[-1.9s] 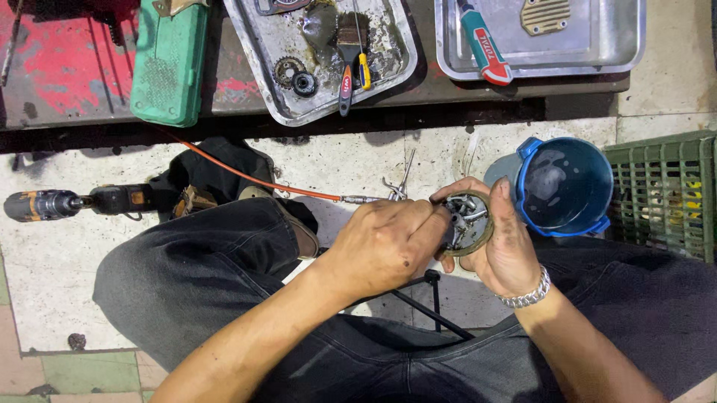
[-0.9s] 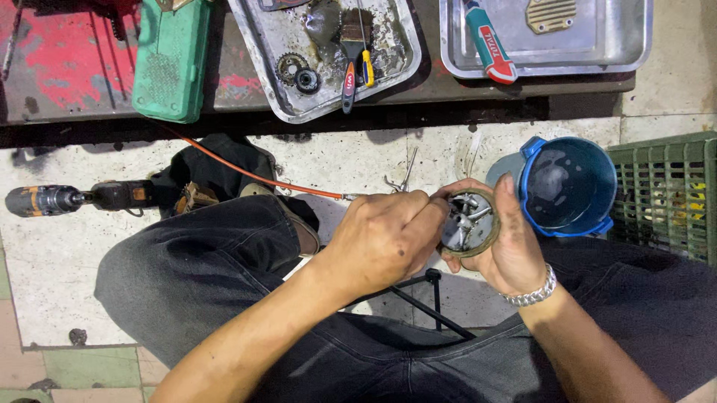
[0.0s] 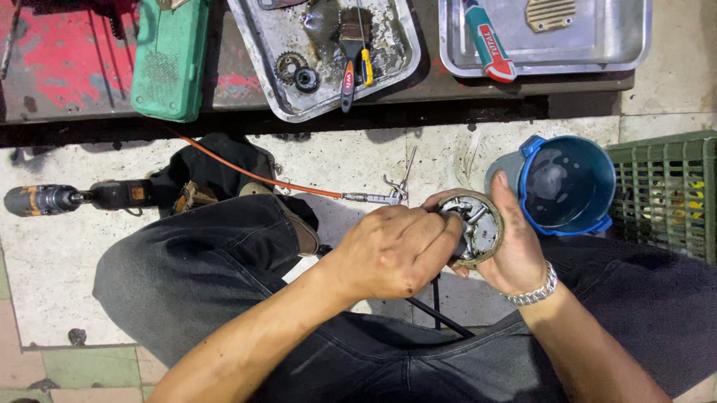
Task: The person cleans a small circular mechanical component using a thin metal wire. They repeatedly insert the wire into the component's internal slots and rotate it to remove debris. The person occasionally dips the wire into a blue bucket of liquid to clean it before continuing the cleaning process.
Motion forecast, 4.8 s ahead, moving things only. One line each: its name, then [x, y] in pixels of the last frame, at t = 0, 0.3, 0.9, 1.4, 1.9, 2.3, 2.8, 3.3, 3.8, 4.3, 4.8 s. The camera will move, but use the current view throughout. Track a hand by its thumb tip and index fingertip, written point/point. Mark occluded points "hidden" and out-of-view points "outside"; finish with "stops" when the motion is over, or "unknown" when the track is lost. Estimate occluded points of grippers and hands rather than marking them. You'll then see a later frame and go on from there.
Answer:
round metal cover with ribbed interior: [469, 227] [465, 229] [470, 209] [489, 174] [500, 155] [525, 167] [543, 171] [534, 206] [512, 205] [500, 196] [498, 191]
small dark scrap of abrasive pad: [458, 244] [449, 235] hidden hidden hidden hidden hidden hidden [503, 204] [490, 198] [484, 189]
left hand: [442, 242]/[454, 220] [445, 235]/[446, 218] [448, 199]/[452, 184] [498, 156]/[493, 158] [487, 159]/[483, 161] [478, 156]/[479, 147] [499, 151]/[493, 147] [495, 212]/[500, 198] [493, 207]/[489, 201] [482, 202]/[474, 199] [476, 185]/[468, 181]
right hand: [506, 172]/[433, 209] [500, 177]/[437, 205] [501, 164]/[453, 184] [505, 140]/[504, 139] [492, 163]/[506, 145] [513, 167]/[535, 146] [572, 155]/[539, 149] [593, 173]/[513, 165] [570, 170]/[480, 169] [558, 171]/[475, 161] [555, 163]/[474, 154]

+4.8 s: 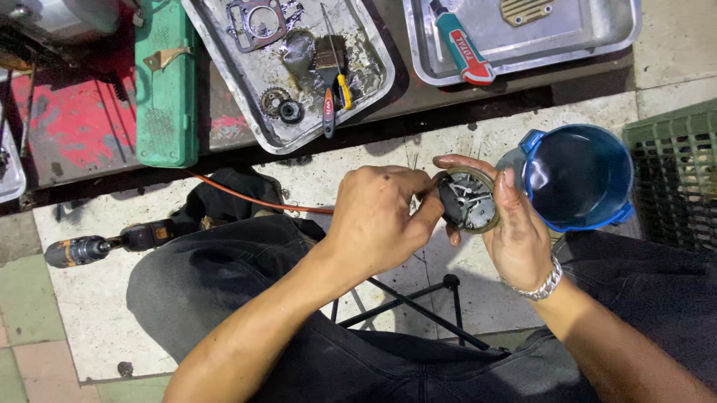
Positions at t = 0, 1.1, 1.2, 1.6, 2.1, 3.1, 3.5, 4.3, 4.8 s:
round metal cover with ribbed interior: [468, 200] [472, 208] [473, 207] [477, 205] [473, 200] [460, 188] stops
left hand: [439, 199]/[434, 194] [433, 210]/[434, 217] [431, 212]/[431, 219] [438, 210]/[437, 213] [448, 214]/[439, 206] [445, 208]/[442, 200] [442, 203]/[439, 200] [438, 202]/[436, 199] [445, 204]/[447, 202]
right hand: [514, 169]/[446, 164] [518, 165]/[438, 175] [520, 164]/[438, 174] [519, 161]/[437, 170] [520, 156]/[439, 166] [496, 180]/[450, 138] [492, 183]/[450, 136] [500, 170]/[450, 133] [496, 177]/[448, 133]

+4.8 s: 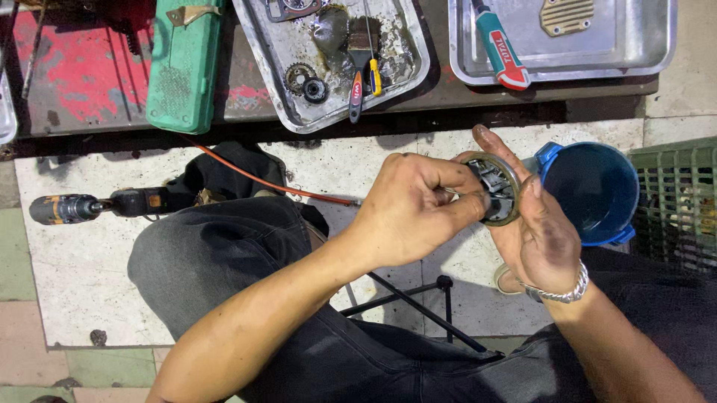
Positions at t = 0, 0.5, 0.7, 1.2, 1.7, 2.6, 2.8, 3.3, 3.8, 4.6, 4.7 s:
round metal cover with ribbed interior: [490, 189] [491, 186] [492, 188] [491, 201] [500, 206] [488, 196] [487, 195] [493, 181] [508, 172] [517, 179] [515, 180]
small dark scrap of abrasive pad: [491, 206] [486, 193] [491, 198] [490, 185] [493, 186] [486, 185] [485, 183] hidden hidden hidden hidden
left hand: [477, 203]/[477, 201] [479, 204]/[468, 200] [483, 213]/[465, 206] [478, 207]/[470, 198] [481, 205]/[476, 195] [472, 208]/[461, 199] [477, 210]/[469, 203] [475, 197]/[474, 189] [479, 200]/[480, 179] [476, 225]/[485, 199] [478, 225]/[484, 199]
right hand: [535, 181]/[478, 135] [537, 173]/[484, 140] [539, 170]/[480, 146] [540, 165]/[472, 164] [550, 165]/[473, 170] [536, 171]/[468, 155] [536, 171]/[469, 151] [535, 191]/[488, 134] [507, 222]/[528, 121] [488, 233]/[574, 159] [487, 232]/[574, 162]

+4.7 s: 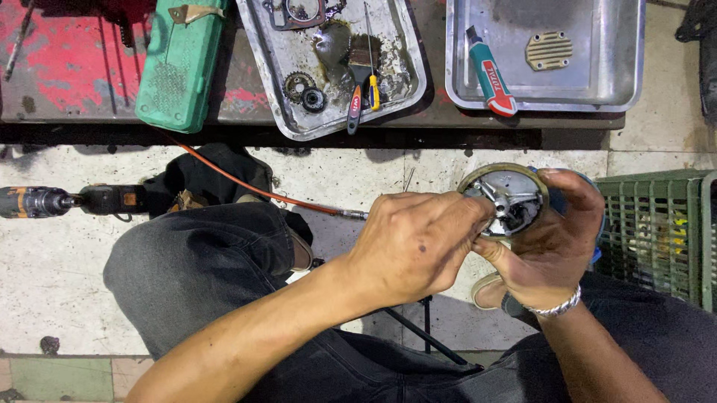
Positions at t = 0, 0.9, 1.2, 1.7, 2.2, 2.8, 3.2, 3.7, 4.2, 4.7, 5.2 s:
round metal cover with ribbed interior: [503, 200] [500, 200] [500, 199] [499, 198] [505, 195] [506, 193] [499, 196] [492, 194] [508, 193] [515, 192] [494, 193]
left hand: [474, 239]/[483, 215] [471, 240]/[485, 207] [463, 243]/[484, 212] [465, 244]/[485, 213] [467, 242]/[480, 213] [469, 242]/[481, 219] [475, 237]/[484, 215] [471, 240]/[492, 213] [458, 234]/[471, 214] [469, 234]/[476, 213] [457, 243]/[473, 219]
right hand: [475, 247]/[555, 188] [471, 238]/[562, 188] [473, 237]/[558, 187] [474, 237]/[561, 188] [476, 238]/[564, 185] [478, 236]/[564, 184] [474, 236]/[553, 182] [470, 233]/[533, 168] [475, 226]/[556, 179] [480, 224]/[572, 181] [477, 226]/[545, 180]

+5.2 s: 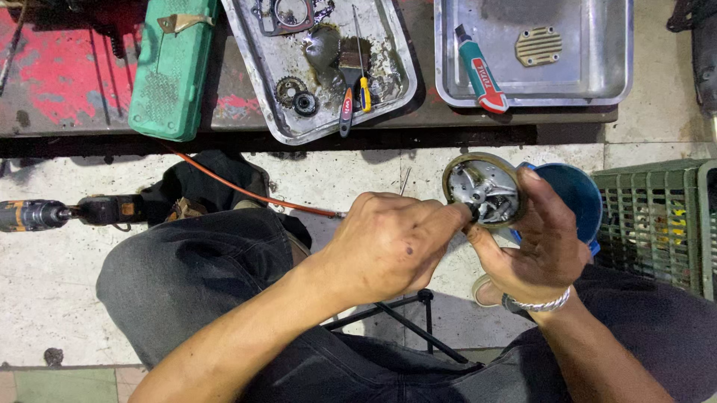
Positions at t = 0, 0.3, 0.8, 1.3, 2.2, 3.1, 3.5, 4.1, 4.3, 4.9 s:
round metal cover with ribbed interior: [483, 190] [473, 192] [468, 183] [467, 177] [475, 171] [421, 177] [431, 185] [428, 200] [436, 205] [430, 207]
thin metal wire: hidden hidden hidden hidden hidden [541, 212] [486, 196] [509, 203] [510, 201] [461, 208]
left hand: [446, 241]/[461, 217] [444, 237]/[450, 222] [445, 213]/[444, 202] [443, 208]/[442, 199] [443, 212]/[436, 181] [430, 203]/[427, 154] [437, 209]/[435, 162] [426, 208]/[452, 172] [437, 222]/[447, 200] [437, 230]/[451, 204]
right hand: [468, 223]/[531, 176] [461, 226]/[515, 177] [462, 214]/[504, 173] [460, 208]/[497, 169] [472, 213]/[512, 142] [523, 241]/[508, 187] [519, 194]/[483, 174] [490, 196]/[473, 215] [495, 195]/[475, 216] [484, 194]/[472, 223]

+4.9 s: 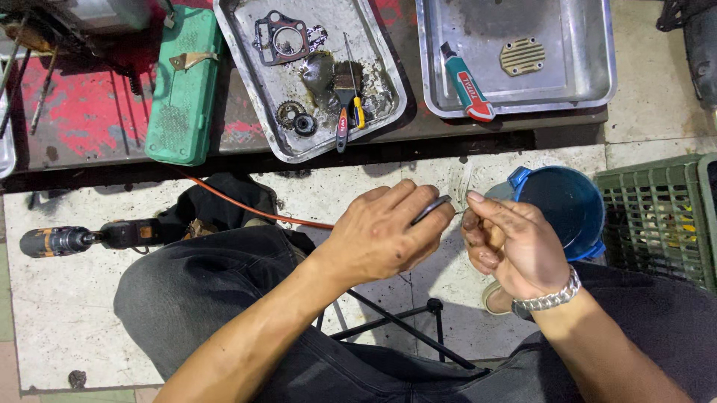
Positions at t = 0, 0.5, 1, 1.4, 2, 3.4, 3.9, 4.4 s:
round metal cover with ribbed interior: [428, 213] [431, 217] [424, 243] [414, 241] [427, 235] [421, 243] [411, 257] [396, 243]
thin metal wire: [462, 212] [458, 215] [450, 236] [454, 237] [451, 244] [441, 250] [434, 254] [435, 251]
left hand: [437, 234]/[447, 208] [439, 236]/[445, 216] [436, 234]/[445, 227] [432, 253]/[436, 240] [438, 257]/[444, 241] [426, 264]/[438, 243] [420, 262]/[428, 250] [411, 250]/[415, 244]
right hand: [482, 197]/[473, 225] [476, 200]/[471, 220] [466, 226]/[457, 231] [475, 241]/[466, 250] [474, 243]/[472, 267] [460, 253]/[457, 275] [448, 268]/[442, 266] [449, 265]/[442, 263]

